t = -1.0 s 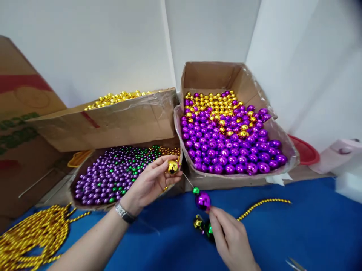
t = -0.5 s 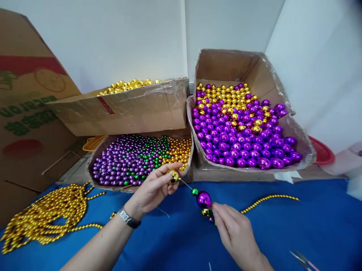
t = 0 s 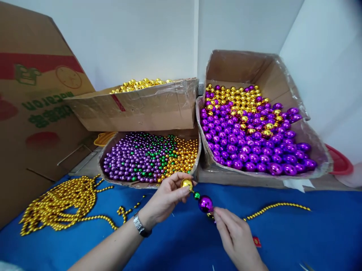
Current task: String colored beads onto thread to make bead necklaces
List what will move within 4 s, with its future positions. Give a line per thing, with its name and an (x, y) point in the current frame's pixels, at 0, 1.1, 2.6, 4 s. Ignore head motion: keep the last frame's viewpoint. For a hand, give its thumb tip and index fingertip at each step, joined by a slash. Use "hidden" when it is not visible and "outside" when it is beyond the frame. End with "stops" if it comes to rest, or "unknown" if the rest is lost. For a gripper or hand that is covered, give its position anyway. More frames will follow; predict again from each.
partly strung bead necklace: (210, 212) (210, 214) (207, 221) (205, 222)
long beading needle: (193, 192) hidden (184, 177) hidden
medium gold bead: (187, 185) (182, 191) (190, 185) (189, 190)
small purple bead: hidden hidden (171, 165) (182, 184)
left hand: (190, 189)/(192, 178) (187, 198)/(185, 183) (168, 163)/(174, 162) (181, 181)/(182, 181)
right hand: (218, 219)/(210, 214) (215, 219)/(208, 211) (214, 208)/(211, 196) (207, 207)/(204, 201)

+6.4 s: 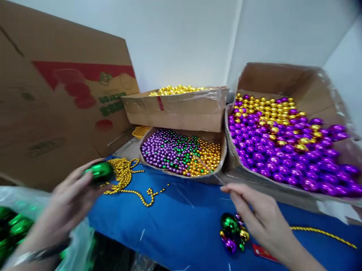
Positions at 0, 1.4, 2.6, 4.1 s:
long beading needle: (210, 172) (212, 203) (217, 207) (213, 177)
large green bead: (100, 173) (197, 189) (205, 193) (222, 191)
left hand: (97, 168)/(105, 159) (195, 191)/(198, 175) (204, 198)/(210, 179) (207, 165)/(208, 163)
right hand: (232, 198)/(222, 191) (224, 217)/(216, 212) (225, 217)/(217, 213) (237, 211)/(228, 206)

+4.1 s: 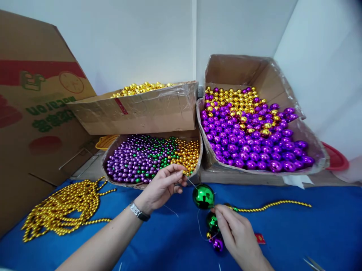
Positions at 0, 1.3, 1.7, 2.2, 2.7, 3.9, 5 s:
partly strung bead necklace: (214, 228) (227, 214) (230, 211) (228, 217) (224, 218) (220, 220) (219, 221)
long beading needle: (192, 184) (229, 171) (237, 168) (229, 171) (223, 180) (219, 190) (204, 180)
large green bead: (204, 197) (220, 196) (222, 189) (222, 192) (218, 193) (214, 194) (210, 194)
small gold bead: (184, 175) (229, 195) (231, 193) (232, 193) (228, 194) hidden hidden
medium purple bead: hidden hidden hidden (216, 149) (207, 152) (207, 174) (216, 193)
left hand: (183, 174)/(185, 170) (242, 136)/(242, 133) (243, 138)/(244, 134) (215, 146)/(217, 138) (205, 148)/(207, 145) (205, 177)/(207, 166) (179, 157)/(183, 154)
right hand: (220, 217)/(211, 214) (237, 187)/(227, 182) (246, 188)/(235, 184) (248, 197)/(237, 193) (240, 202)/(231, 197) (233, 207)/(225, 199) (228, 207)/(220, 205)

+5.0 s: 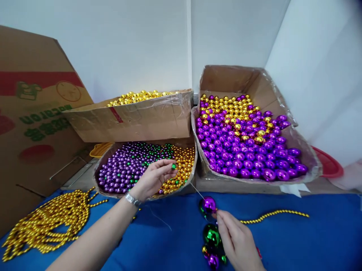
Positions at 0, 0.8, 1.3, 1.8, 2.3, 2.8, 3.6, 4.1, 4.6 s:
partly strung bead necklace: (212, 236) (215, 234) (221, 223) (226, 213) (215, 232) (215, 236) (210, 239) (207, 248) (206, 245)
long beading needle: (197, 191) (203, 189) (214, 176) (223, 166) (201, 182) (202, 187) (196, 199) (194, 193) (191, 188)
large green bead: (203, 207) (207, 206) (211, 203) (214, 200) (207, 204) (209, 208) (203, 210) (204, 212) hidden
medium purple bead: (209, 205) (214, 202) (223, 194) (231, 186) (214, 198) (214, 203) (208, 212) (201, 223) (209, 220)
small green bead: (174, 166) (196, 176) (214, 176) (227, 177) (207, 188) (206, 192) (200, 204) (195, 212) (204, 210)
medium gold bead: hidden hidden hidden (209, 126) (191, 165) (197, 179) (186, 190) (182, 203) (196, 199)
left hand: (172, 167)/(176, 164) (194, 173)/(196, 170) (216, 115)/(215, 112) (210, 125)/(210, 123) (191, 164)/(191, 158) (196, 179)/(197, 168) (189, 197)/(187, 182) (187, 213)/(184, 195) (163, 173)/(162, 173)
right hand: (220, 221)/(213, 219) (226, 217)/(218, 216) unknown

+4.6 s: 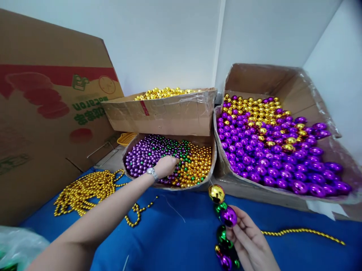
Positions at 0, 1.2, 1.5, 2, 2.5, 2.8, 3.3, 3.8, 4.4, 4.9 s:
partly strung bead necklace: (225, 239) (227, 236) (226, 236) (225, 237) (230, 243) (235, 223) (227, 216) (214, 222) (214, 231) (212, 221)
long beading needle: (212, 183) (197, 183) (197, 182) (201, 181) (206, 179) (245, 55) hidden (320, 24) (279, 65) (284, 105)
medium gold bead: hidden hidden hidden hidden hidden hidden hidden (203, 212) (205, 231) (201, 220)
large green bead: hidden (222, 205) (222, 204) (223, 207) (227, 213) (236, 224) (207, 181) (189, 194) (180, 215) (175, 224)
small gold bead: hidden hidden hidden hidden hidden hidden (225, 197) (204, 186) (196, 203) (188, 211)
medium purple bead: (228, 217) (221, 213) (218, 211) (211, 218) (225, 211) (241, 203) (230, 187) (219, 185) (208, 197) (199, 203)
small green bead: (223, 206) (213, 203) (211, 201) (217, 198) (228, 195) (240, 190) (231, 173) (228, 176) (214, 186) (208, 193)
medium gold bead: (216, 194) (203, 192) (202, 189) (207, 202) (223, 189) (240, 174) (233, 155) (240, 165) (223, 174) (219, 185)
small purple bead: hidden (194, 175) (195, 177) (205, 195) (222, 179) (243, 161) (238, 139) (250, 155) (230, 164) (228, 178)
left hand: (182, 165)/(181, 165) (192, 175)/(191, 172) (197, 180)/(194, 175) (202, 184)/(203, 185) (197, 167)/(198, 164) (203, 167)/(206, 153) (218, 187)/(217, 167) (198, 177)/(202, 175) (183, 189)/(193, 201) (174, 208)/(184, 204)
right hand: (236, 222)/(230, 208) (232, 218)/(226, 205) (228, 219)/(224, 206) (222, 217)/(215, 205) (215, 196)/(208, 198) (243, 100)/(229, 112) (259, 0)/(240, 29) (283, 91)/(272, 99) (262, 111)/(255, 119) (268, 135)/(263, 139)

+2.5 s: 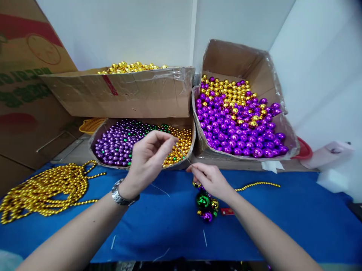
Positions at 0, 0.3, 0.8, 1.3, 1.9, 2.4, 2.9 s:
partly strung bead necklace: (205, 201) (208, 183) (202, 179) (192, 188) (193, 196) (191, 189) (184, 198)
long beading needle: (184, 154) (212, 6) hidden outside (244, 33) (248, 82) (244, 116)
medium gold bead: hidden hidden hidden (182, 182) (184, 197) (181, 190) (172, 201)
large green bead: (202, 176) (205, 173) (184, 154) (167, 167) (161, 189) (156, 198) (146, 203)
small gold bead: hidden hidden (196, 157) (181, 158) (175, 175) (168, 184) (161, 192)
medium purple bead: (199, 174) (210, 161) (200, 144) (194, 154) (185, 168) (178, 176) (174, 189)
small green bead: (202, 161) (210, 151) (200, 131) (202, 145) (190, 158) (186, 167) (182, 184)
medium gold bead: (197, 157) (210, 138) (202, 115) (211, 135) (199, 146) (196, 158) (190, 177)
small purple bead: (196, 148) (212, 125) (205, 96) (219, 124) (204, 137) (204, 151) (197, 172)
left hand: (173, 142)/(174, 140) (180, 141)/(182, 129) (194, 159)/(194, 143) (176, 152)/(180, 151) (162, 167)/(173, 177) (155, 186)/(165, 181) (145, 192)/(157, 184)
right hand: (193, 169)/(187, 172) (212, 64)/(200, 79) outside (247, 62)/(238, 70) (230, 84)/(225, 91) (236, 111)/(232, 114) (234, 135)/(230, 136)

